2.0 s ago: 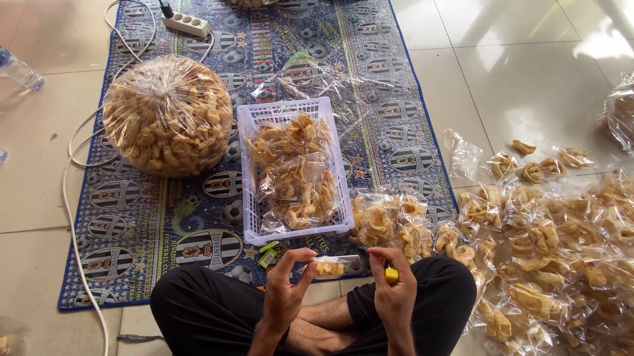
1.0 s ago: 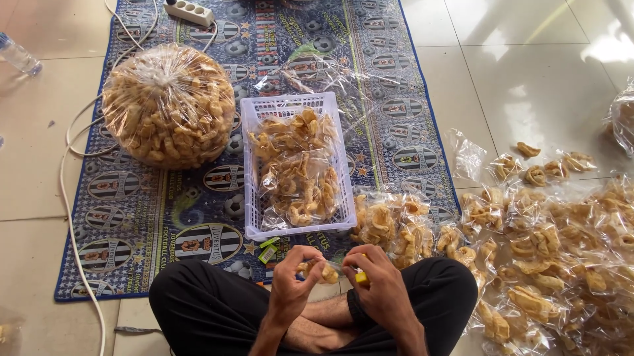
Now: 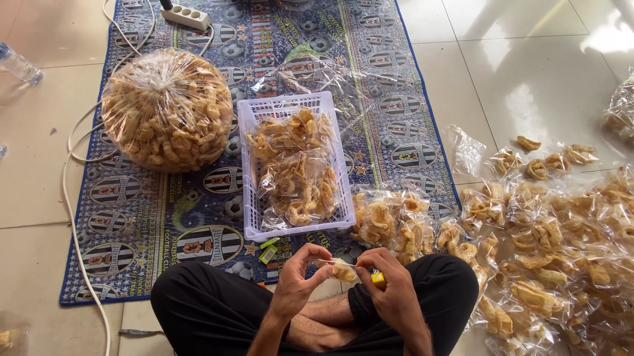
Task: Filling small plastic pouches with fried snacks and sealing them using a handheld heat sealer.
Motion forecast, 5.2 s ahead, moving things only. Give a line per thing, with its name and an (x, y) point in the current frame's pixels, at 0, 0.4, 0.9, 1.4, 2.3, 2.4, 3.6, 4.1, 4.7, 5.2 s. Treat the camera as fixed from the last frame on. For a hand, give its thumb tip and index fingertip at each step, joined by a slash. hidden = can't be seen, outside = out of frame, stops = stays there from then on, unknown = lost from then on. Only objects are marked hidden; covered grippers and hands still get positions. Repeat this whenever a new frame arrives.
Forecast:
yellow handheld sealer: (377, 279) (377, 276) (384, 271) (381, 269) (356, 290) (355, 289) (355, 283) (392, 279) (356, 278) (348, 287)
small clear snack pouch: (341, 270) (337, 269) (331, 266) (332, 271) (331, 278) (331, 278) (333, 276) (354, 253) hidden hidden
left hand: (332, 265)/(331, 258) (331, 262)/(323, 247) (326, 263)/(317, 250) (329, 270)/(322, 256) (339, 278)/(336, 268) (340, 278)/(337, 269) (345, 277)/(338, 266) (349, 240)/(343, 234) (379, 215)/(376, 208) (316, 180)/(296, 166)
right hand: (356, 268)/(357, 270) (356, 265)/(357, 268) (365, 264)/(369, 252) (399, 256)/(386, 241) (350, 299)/(345, 268) (351, 299)/(346, 270) (354, 286)/(351, 270) (397, 264)/(394, 253) (354, 275)/(349, 266) (342, 281)/(339, 273)

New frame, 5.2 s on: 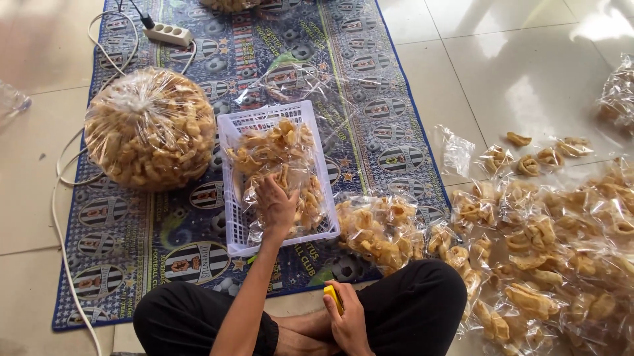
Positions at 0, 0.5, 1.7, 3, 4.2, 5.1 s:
yellow handheld sealer: (333, 299) (333, 299) (356, 292) (359, 296) (355, 305) (355, 303)
small clear snack pouch: hidden (279, 190) (317, 295) (315, 307) (310, 303) (311, 303)
left hand: (300, 190)/(277, 177) (280, 179)/(278, 178) (303, 275)/(312, 272) (298, 280)/(302, 281) (292, 283)/(296, 284) (295, 283)/(298, 264)
right hand: (326, 293)/(324, 284) (329, 296)/(327, 293) (335, 276)/(332, 281) (335, 279)/(336, 280) (342, 282)/(334, 283) (333, 281)/(334, 283)

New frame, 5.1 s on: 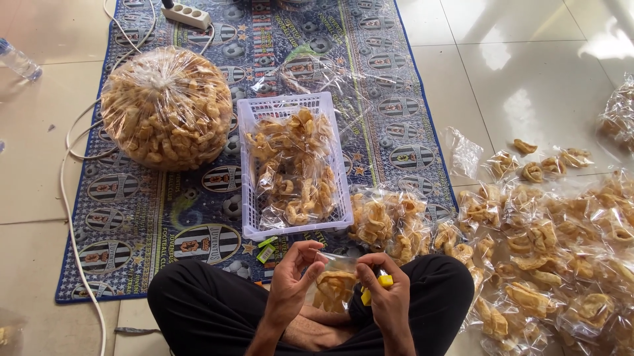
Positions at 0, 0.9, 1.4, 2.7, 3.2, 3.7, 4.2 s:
left hand: (322, 263)/(323, 246) (321, 263)/(325, 267) (322, 261)/(323, 262) (319, 261)/(322, 263) (333, 266)/(332, 265) (332, 270)/(331, 267) (324, 265)/(324, 263)
right hand: (357, 264)/(357, 267) (362, 265)/(358, 270) (364, 263)/(358, 270) (351, 270)/(352, 273) (355, 269)/(356, 273) (357, 272)/(358, 275) (366, 264)/(368, 259)

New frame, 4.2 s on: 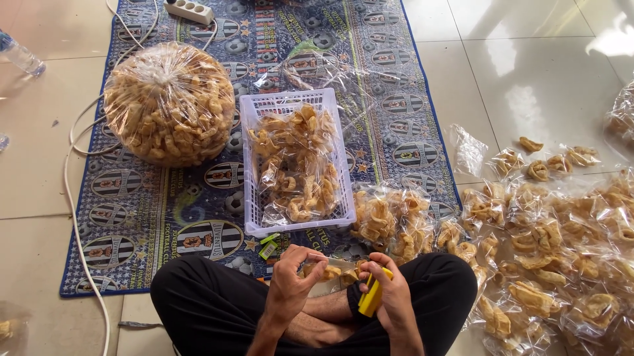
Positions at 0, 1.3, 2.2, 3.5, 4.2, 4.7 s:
yellow handheld sealer: (375, 292) (358, 283) (355, 282) (325, 301) (322, 301) (344, 288)
small clear snack pouch: hidden hidden hidden (273, 182) (268, 171) (302, 211)
left hand: (326, 262)/(326, 260) (341, 273)/(338, 274) (340, 269)/(337, 272) (288, 196)/(282, 187) (265, 173)/(263, 169) (285, 217)/(295, 209)
right hand: (369, 262)/(370, 256) (344, 293)/(346, 265) (344, 285)/(344, 268) (321, 279)/(314, 279) (317, 281)/(311, 283) (327, 275)/(320, 271)

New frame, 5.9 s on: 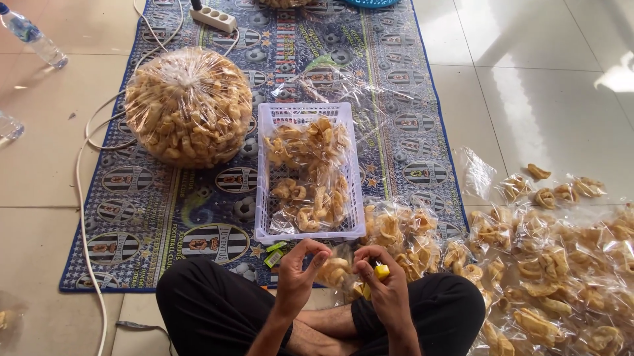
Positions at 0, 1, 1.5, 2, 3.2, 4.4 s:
yellow handheld sealer: (376, 276) (382, 282) (382, 283) (381, 282) (362, 283) (385, 286)
small clear snack pouch: (336, 270) (341, 286) (338, 288) (340, 290) (333, 283) (332, 279)
left hand: (328, 253)/(330, 255) (328, 260)/(328, 257) (326, 257)/(328, 258) (324, 262)/(328, 265) (332, 280)/(330, 267) (329, 268)/(326, 270)
right hand: (359, 261)/(355, 259) (364, 263)/(360, 262) (362, 263)/(361, 262) (362, 264)/(362, 267) (341, 275)/(342, 272) (360, 273)/(355, 270)

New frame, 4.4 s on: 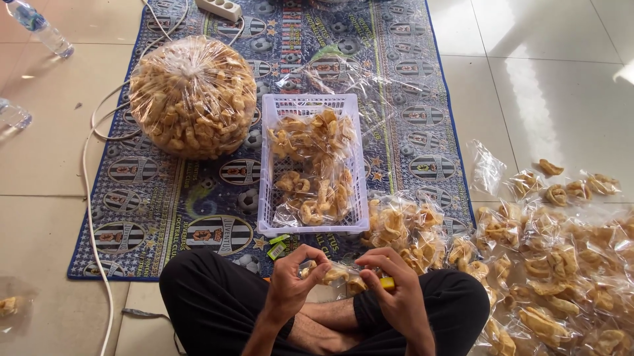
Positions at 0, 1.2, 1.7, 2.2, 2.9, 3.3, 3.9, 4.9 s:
yellow handheld sealer: (385, 283) (391, 285) (390, 287) (365, 285) (362, 282) (383, 268) (350, 291) (339, 293)
small clear snack pouch: (332, 274) (328, 270) (328, 269) (333, 274) (332, 277) (337, 265) (388, 217) hidden
small clear snack pouch: (291, 184) (291, 184) (291, 184) (291, 184) (291, 184) (291, 184) (291, 184) (304, 189)
left hand: (329, 263)/(326, 265) (330, 261)/(328, 262) (331, 261)/(329, 262) (341, 272)/(340, 270) (345, 274)/(344, 272) (338, 259)/(335, 256) (392, 224)/(392, 211) (292, 195)/(290, 196)
right hand: (361, 269)/(356, 266) (393, 250)/(387, 251) (409, 265)/(378, 259) (345, 295)/(353, 263) (348, 287)/(352, 268) (378, 270)/(383, 241) (351, 275)/(348, 266) (344, 278)/(332, 282)

